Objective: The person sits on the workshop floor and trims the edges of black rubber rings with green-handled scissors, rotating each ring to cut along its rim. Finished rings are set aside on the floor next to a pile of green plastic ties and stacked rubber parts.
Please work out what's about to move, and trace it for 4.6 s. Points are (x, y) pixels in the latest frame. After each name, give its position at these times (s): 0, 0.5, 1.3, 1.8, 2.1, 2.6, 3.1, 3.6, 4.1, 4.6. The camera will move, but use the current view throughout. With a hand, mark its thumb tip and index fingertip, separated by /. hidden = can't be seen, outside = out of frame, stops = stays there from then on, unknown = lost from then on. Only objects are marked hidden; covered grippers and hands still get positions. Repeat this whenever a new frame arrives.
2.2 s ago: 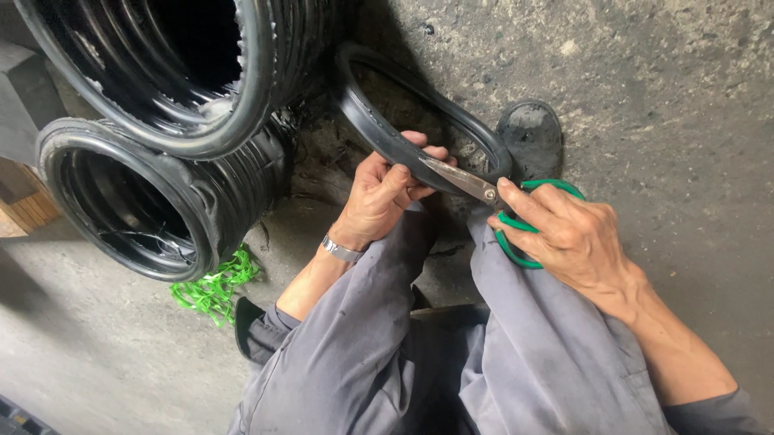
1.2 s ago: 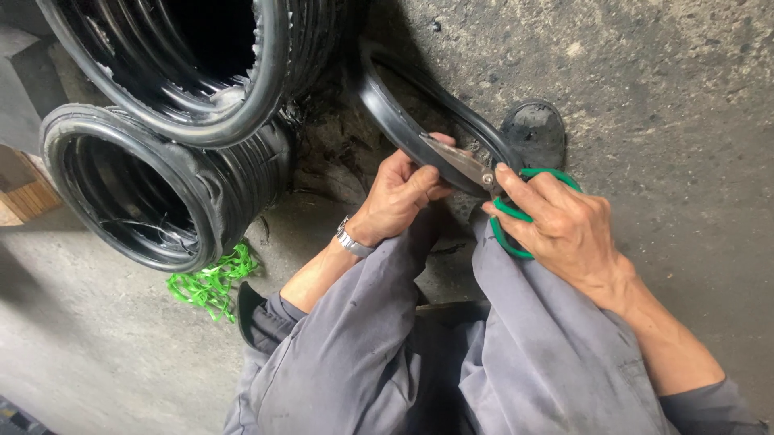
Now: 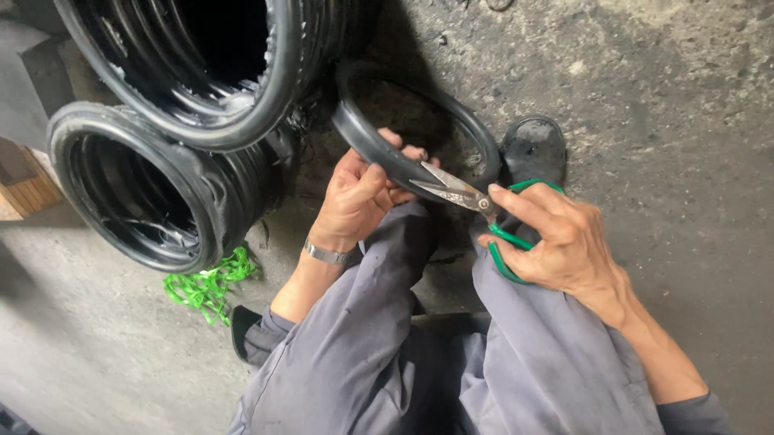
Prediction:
black rubber ring: (417, 133) (421, 131) (421, 124) (428, 132) (433, 134) (434, 138) (435, 134) (435, 130) (437, 138) (403, 146)
green-handled scissors: (490, 207) (485, 199) (496, 177) (498, 207) (499, 207) (495, 204) (496, 205) (497, 203) (494, 190) (491, 212)
left hand: (377, 168)/(393, 138) (382, 166)/(400, 138) (380, 162)/(398, 132) (408, 177)/(415, 141) (419, 184)/(429, 148) (422, 185)/(431, 150) (425, 188)/(436, 152) (435, 187)/(444, 152) (450, 205)/(459, 160) (386, 181)/(406, 148)
right hand: (486, 240)/(495, 184) (481, 232)/(488, 180) (484, 206)/(510, 154) (491, 239)/(502, 189) (492, 240)/(505, 189) (488, 237)/(500, 189) (489, 234)/(500, 189) (489, 232)/(501, 185) (484, 225)/(495, 194) (486, 241)/(497, 190)

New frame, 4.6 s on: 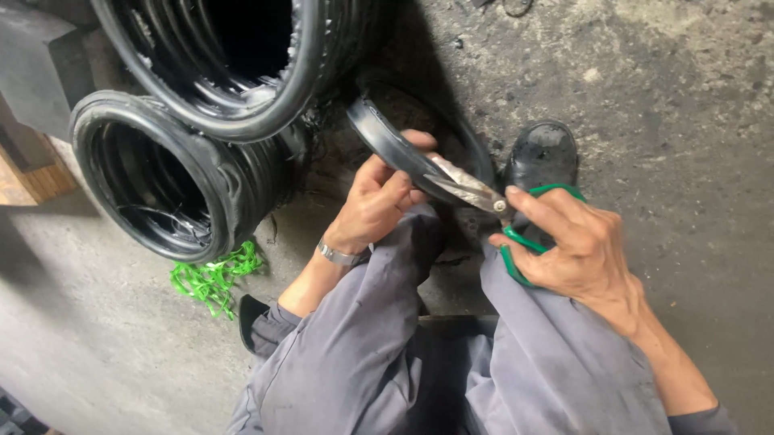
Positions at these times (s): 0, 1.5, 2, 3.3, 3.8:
black rubber ring: (421, 143) (437, 133) (436, 133) (451, 139) (454, 142)
green-handled scissors: (507, 210) (522, 181) (512, 210) stops
left hand: (403, 177)/(424, 145) (430, 191)/(443, 153) (419, 182)/(431, 145) (460, 196)/(470, 163) (473, 215)/(489, 178)
right hand: (500, 240)/(514, 188) (500, 214)/(526, 167) (506, 241)/(519, 191) (506, 244)/(518, 201) (506, 237)/(520, 189)

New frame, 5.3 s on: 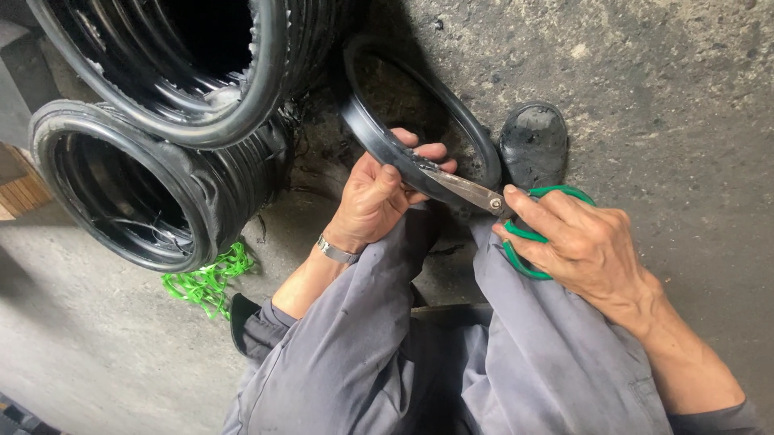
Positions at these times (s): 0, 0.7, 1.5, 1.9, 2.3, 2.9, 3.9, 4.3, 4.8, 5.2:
black rubber ring: (420, 123) (426, 118) (426, 115) (431, 116) (431, 113) (440, 117) (440, 116) (444, 126) (425, 112) (425, 111)
green-handled scissors: (503, 208) (500, 201) (519, 204) (503, 198) (518, 198) (514, 195) (503, 191) (495, 194) (527, 203) (523, 200)
left hand: (389, 167)/(411, 137) (412, 169)/(429, 139) (395, 158)/(418, 131) (399, 160)/(420, 132) (408, 163)/(427, 129) (427, 170)/(445, 135) (445, 182)/(456, 151) (404, 160)/(424, 114) (391, 157)/(404, 120) (392, 153)/(401, 114)
right hand: (501, 238)/(502, 211) (495, 229)/(501, 185) (517, 237)/(525, 184) (500, 225)/(508, 181) (508, 230)/(521, 179) (507, 229)/(519, 178) (497, 220)/(508, 174) (485, 225)/(499, 175) (520, 237)/(533, 183) (518, 232)/(530, 182)

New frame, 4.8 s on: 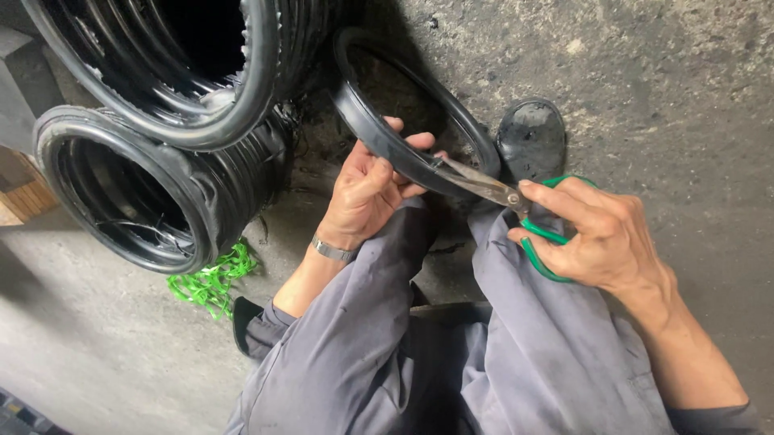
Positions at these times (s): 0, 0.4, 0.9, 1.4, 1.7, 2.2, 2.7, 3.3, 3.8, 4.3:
black rubber ring: (416, 115) (416, 114) (421, 115) (427, 115) (429, 114) (433, 113) (428, 133) (421, 117) (426, 119) (441, 127)
green-handled scissors: (520, 203) (516, 200) (499, 195) (498, 194) (498, 194) (490, 186) (486, 193) (488, 198) (489, 197) (486, 191)
left hand: (383, 160)/(396, 123) (383, 156)/(393, 117) (395, 161)/(403, 124) (405, 165)/(413, 127) (413, 167)/(422, 130) (436, 173)/(441, 138) (367, 144)/(389, 107) (389, 169)/(404, 135) (413, 177)/(421, 140) (442, 192)/(447, 165)
right hand: (514, 237)/(525, 183) (512, 232)/(522, 182) (494, 226)/(504, 176) (491, 223)/(499, 184) (489, 223)/(499, 181) (481, 219)/(496, 168) (478, 222)/(489, 172) (481, 230)/(492, 180) (480, 226)/(491, 181) (477, 223)/(490, 174)

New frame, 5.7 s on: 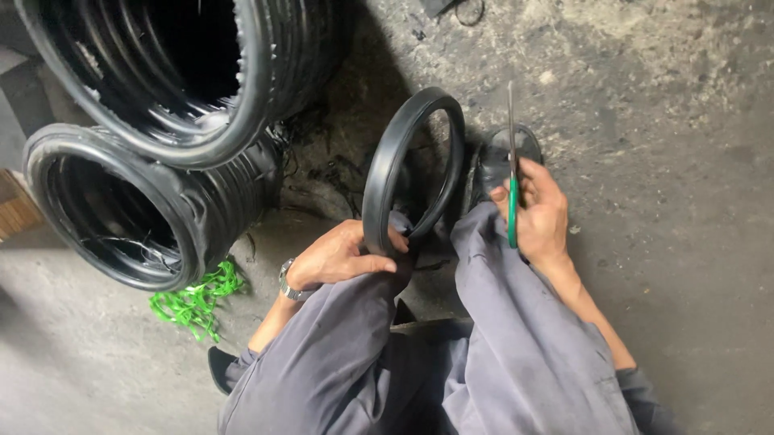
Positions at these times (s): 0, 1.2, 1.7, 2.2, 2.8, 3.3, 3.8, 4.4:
black rubber ring: (414, 175) (389, 131) (397, 131) (403, 130) (412, 134) (402, 157) (395, 141) (400, 145)
green-handled scissors: (513, 173) (466, 213) (468, 209) (472, 209) (480, 211) (478, 221) (473, 213) (472, 210)
left hand: (395, 270)/(402, 248) (372, 184)/(385, 147) (385, 189)/(395, 152) (396, 193)/(406, 154) (421, 206)/(421, 158) (362, 180)/(393, 132) (394, 196)/(408, 152) (413, 204)/(424, 165)
right hand: (493, 191)/(514, 158) (460, 249)/(475, 196) (462, 238)/(475, 195) (466, 240)/(479, 191) (470, 239)/(485, 191) (473, 244)/(480, 208) (468, 242)/(480, 195) (465, 238)/(475, 196)

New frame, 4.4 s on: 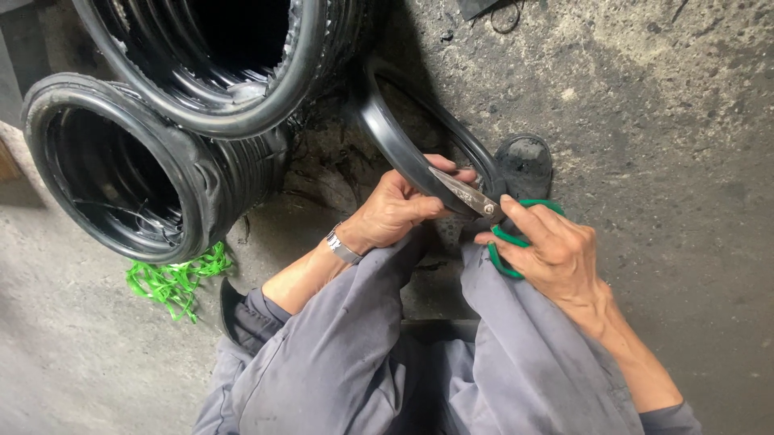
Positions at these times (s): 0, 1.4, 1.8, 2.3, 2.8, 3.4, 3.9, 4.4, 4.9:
black rubber ring: (431, 140) (372, 150) (286, 234) (199, 293) (139, 336) outside outside outside outside
green-handled scissors: (496, 214) (507, 178) (534, 166) (615, 122) (682, 103) outside outside outside outside
left hand: (437, 202)/(451, 163) (315, 188)/(301, 168) (236, 278)/(224, 251) (206, 326)/(182, 302) (108, 359)/(117, 326) outside outside outside outside
right hand: (483, 241)/(502, 201) (489, 194)/(513, 171) (514, 166)/(542, 144) (597, 141)/(634, 115) (682, 114)/(719, 75) outside outside outside outside

